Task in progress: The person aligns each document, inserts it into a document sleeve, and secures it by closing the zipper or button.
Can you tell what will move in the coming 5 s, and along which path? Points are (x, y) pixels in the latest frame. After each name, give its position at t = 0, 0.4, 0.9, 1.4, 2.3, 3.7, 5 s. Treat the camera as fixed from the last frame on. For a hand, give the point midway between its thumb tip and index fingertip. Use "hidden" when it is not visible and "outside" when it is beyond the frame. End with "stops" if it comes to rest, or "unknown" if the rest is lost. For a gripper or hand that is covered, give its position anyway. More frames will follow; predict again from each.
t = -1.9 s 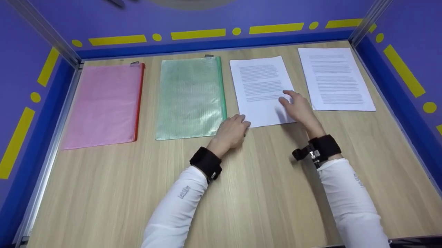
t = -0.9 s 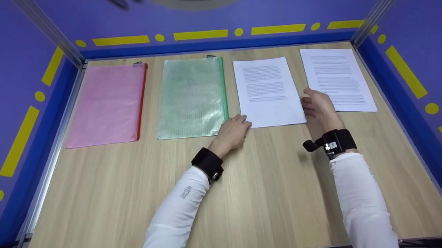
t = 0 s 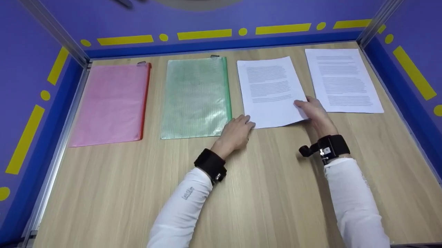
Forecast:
white printed paper stack: (270, 90) (270, 89) (272, 87) (264, 77) (247, 82) (272, 77) (275, 82)
left hand: (252, 131) (253, 130) (255, 127) (236, 108) (227, 106) (233, 110) (228, 118)
right hand: (300, 102) (301, 104) (301, 107) (291, 101) (275, 100) (296, 102) (299, 104)

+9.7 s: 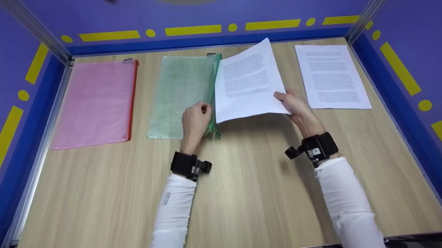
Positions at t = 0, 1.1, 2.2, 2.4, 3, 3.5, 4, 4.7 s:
white printed paper stack: (247, 83) (244, 84) (240, 83) (238, 85) (233, 91) (233, 92) (226, 92) (212, 93)
right hand: (276, 96) (272, 98) (265, 94) (262, 96) (256, 98) (263, 101) (256, 101) (245, 103)

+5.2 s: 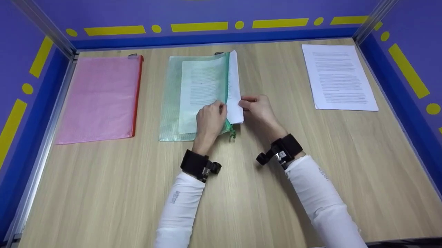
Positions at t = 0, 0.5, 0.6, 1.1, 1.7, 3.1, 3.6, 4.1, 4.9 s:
white printed paper stack: hidden (206, 93) (204, 93) (199, 93) (196, 92) (196, 91) stops

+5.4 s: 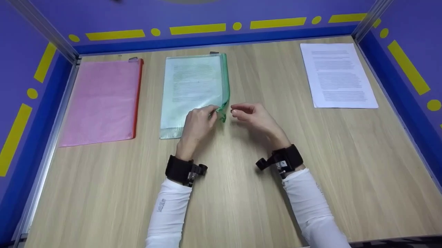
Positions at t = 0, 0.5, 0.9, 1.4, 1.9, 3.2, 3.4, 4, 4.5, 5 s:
white printed paper stack: (194, 89) (193, 89) (193, 89) (193, 90) (196, 91) (211, 90) (217, 89) (226, 85) (227, 84) (229, 83)
green mesh zipper sleeve: (195, 92) (195, 92) (195, 92) (195, 92) (198, 94) (212, 92) (218, 91) (226, 87) (227, 86) (229, 85)
left hand: (220, 113) (221, 114) (222, 116) (225, 117) (228, 119) (231, 119) (228, 117) (213, 110) (206, 107) (200, 106)
right hand: (234, 113) (225, 120) (229, 119) (237, 116) (241, 114) (254, 108) (256, 107) (264, 103) (274, 100) (285, 97)

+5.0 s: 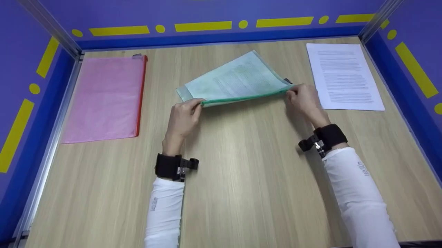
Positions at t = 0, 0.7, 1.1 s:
right hand: (291, 97) (305, 92) (298, 91)

